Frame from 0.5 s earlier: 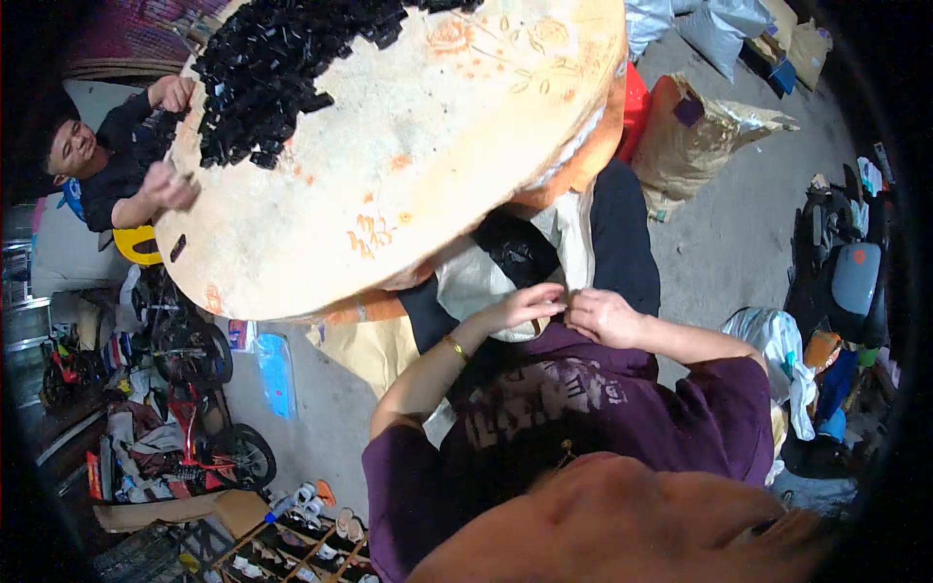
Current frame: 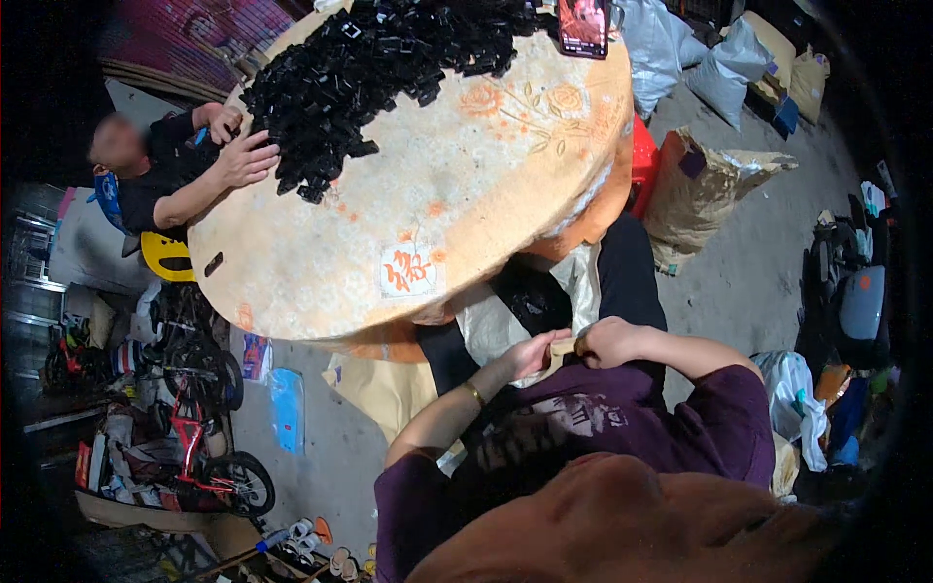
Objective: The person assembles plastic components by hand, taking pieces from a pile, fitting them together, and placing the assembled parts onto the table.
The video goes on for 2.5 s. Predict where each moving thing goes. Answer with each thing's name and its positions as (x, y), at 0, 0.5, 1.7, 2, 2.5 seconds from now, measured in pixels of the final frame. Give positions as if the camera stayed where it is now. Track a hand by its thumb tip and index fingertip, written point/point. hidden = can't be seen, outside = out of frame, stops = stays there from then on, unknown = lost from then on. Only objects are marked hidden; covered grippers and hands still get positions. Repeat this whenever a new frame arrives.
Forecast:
left hand: (554, 331)/(574, 333) (533, 348)/(551, 319) (373, 125)/(350, 112) (374, 134)/(356, 116) (344, 143)/(344, 124)
right hand: (592, 358)/(583, 351) (550, 286)/(530, 263) (384, 72)/(396, 50) (391, 98)/(390, 72) (418, 68)/(403, 55)

